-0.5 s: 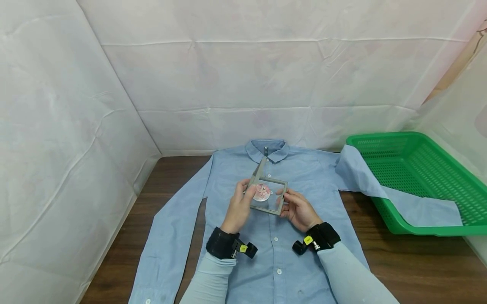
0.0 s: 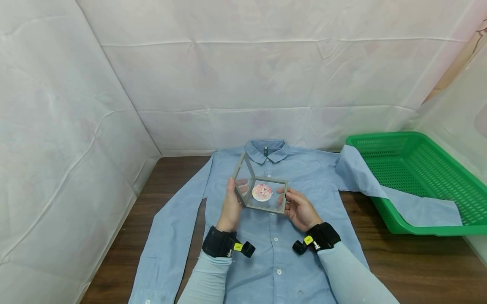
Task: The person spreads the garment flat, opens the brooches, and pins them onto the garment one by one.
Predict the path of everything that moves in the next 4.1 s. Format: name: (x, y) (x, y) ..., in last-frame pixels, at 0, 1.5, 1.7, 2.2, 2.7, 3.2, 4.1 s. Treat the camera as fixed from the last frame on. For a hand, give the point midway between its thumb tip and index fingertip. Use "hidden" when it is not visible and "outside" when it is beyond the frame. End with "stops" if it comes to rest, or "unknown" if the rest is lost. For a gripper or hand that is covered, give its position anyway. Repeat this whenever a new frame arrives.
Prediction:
gray hinged display case with clear windows: (259, 188) (251, 186) (252, 187) (252, 188) (250, 186) (236, 182) (234, 180)
round pink and white brooch: (262, 193) (257, 190) (259, 191) (259, 191) (262, 185) (278, 175) (275, 198)
left hand: (237, 181) (232, 177) (233, 177) (232, 177) (228, 177) (215, 175) (212, 175)
right hand: (281, 192) (258, 190) (257, 191) (256, 193) (260, 187) (276, 177) (274, 202)

